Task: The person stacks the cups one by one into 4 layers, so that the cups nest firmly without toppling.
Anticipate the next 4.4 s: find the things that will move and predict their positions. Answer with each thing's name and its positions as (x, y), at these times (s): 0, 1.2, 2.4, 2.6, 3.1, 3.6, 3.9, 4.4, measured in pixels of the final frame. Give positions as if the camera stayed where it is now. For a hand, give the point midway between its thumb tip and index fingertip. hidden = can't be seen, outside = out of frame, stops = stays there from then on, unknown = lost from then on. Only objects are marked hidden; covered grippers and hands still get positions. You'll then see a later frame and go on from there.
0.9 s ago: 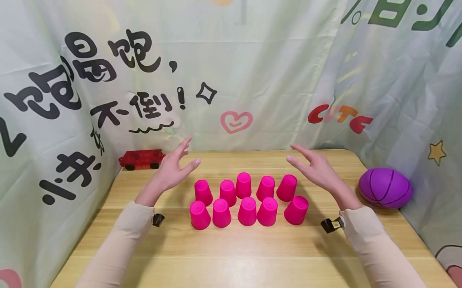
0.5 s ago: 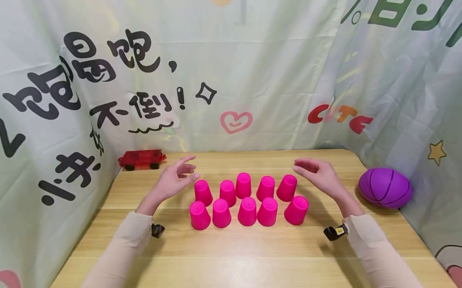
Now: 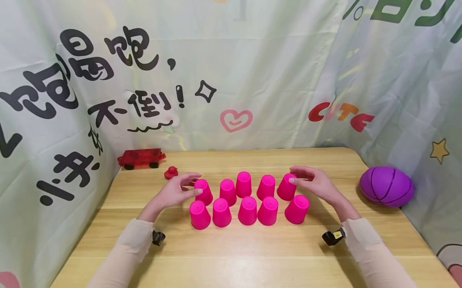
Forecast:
pink plastic cup: (204, 191) (205, 182) (226, 153) (228, 155) (233, 159) stops
left hand: (204, 184) (208, 175) (231, 147) (233, 149) (237, 153) (238, 153) (237, 152) (227, 152)

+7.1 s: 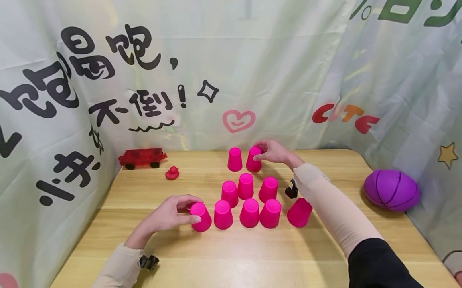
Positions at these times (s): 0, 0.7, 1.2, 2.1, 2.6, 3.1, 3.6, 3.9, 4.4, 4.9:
pink plastic cup: (201, 217) (201, 217) (201, 217) (203, 188) (210, 166) (216, 160) stops
left hand: (205, 213) (205, 213) (205, 214) (208, 183) (216, 160) (221, 154) stops
right hand: (257, 154) (255, 155) (254, 155) (257, 152) (280, 156) (295, 181) (304, 200) (305, 204) (306, 207) (306, 208)

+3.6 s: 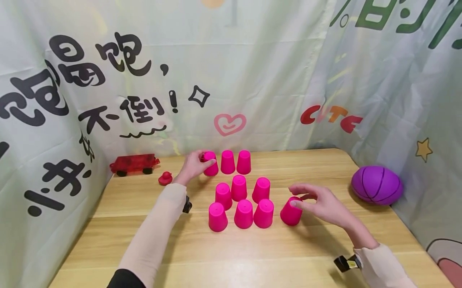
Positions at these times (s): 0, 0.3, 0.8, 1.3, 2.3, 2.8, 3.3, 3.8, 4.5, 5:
pink plastic cup: (292, 211) (292, 211) (292, 211) (292, 211) (286, 185) (273, 170) (267, 165) (263, 163) stops
left hand: (216, 157) (216, 156) (216, 157) (217, 157) (204, 166) (212, 191) (216, 204) (219, 211) (223, 215) (223, 215)
right hand: (295, 198) (296, 202) (297, 204) (297, 206) (290, 183) (276, 167) (270, 161) (266, 160) stops

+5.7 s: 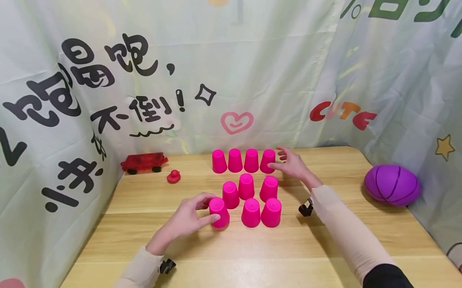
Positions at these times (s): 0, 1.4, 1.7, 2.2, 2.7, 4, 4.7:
pink plastic cup: (219, 213) (217, 147) (221, 144) stops
pink plastic cup: (269, 188) (269, 188) (269, 188) (269, 188) (268, 188) (268, 161) (266, 146)
left hand: (222, 209) (220, 142) (224, 139) (226, 139) (227, 139) (227, 178) (234, 192)
right hand: (276, 156) (272, 184) (272, 184) (272, 185) (271, 184) (270, 156) (268, 141)

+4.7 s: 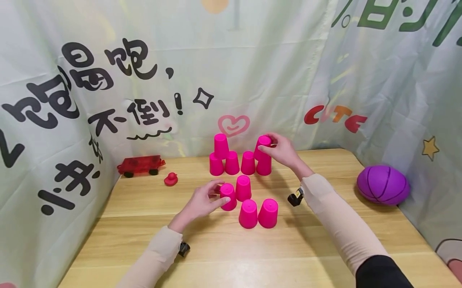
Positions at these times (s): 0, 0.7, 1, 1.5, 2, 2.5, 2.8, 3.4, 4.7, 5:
pink plastic cup: (228, 197) (228, 197) (228, 197) (228, 196) (227, 194) (227, 173) (233, 163) (240, 151) (242, 144) (242, 144)
left hand: (231, 193) (233, 194) (232, 194) (233, 193) (232, 191) (230, 170) (236, 159) (245, 147) (245, 139) (246, 138)
right hand: (264, 143) (262, 140) (262, 139) (262, 139) (271, 134) (276, 155) (274, 168) (272, 194) (274, 209) (273, 210)

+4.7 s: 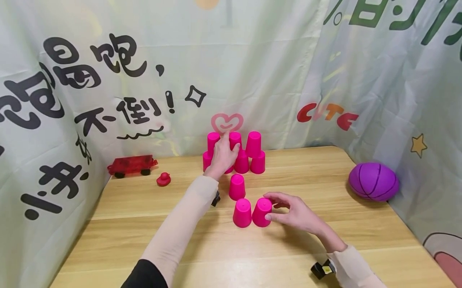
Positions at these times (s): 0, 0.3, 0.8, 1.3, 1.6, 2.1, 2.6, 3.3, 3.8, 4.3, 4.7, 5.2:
pink plastic cup: (262, 213) (262, 213) (262, 213) (262, 213) (262, 213) (262, 208) (258, 181) (254, 142) (249, 127) (247, 124) stops
left hand: (239, 137) (239, 137) (238, 137) (239, 135) (239, 137) (233, 140) (229, 169) (244, 203) (247, 211) stops
right hand: (268, 208) (267, 208) (267, 208) (267, 209) (266, 210) (266, 206) (263, 178) (258, 138) (252, 122) (250, 119) stops

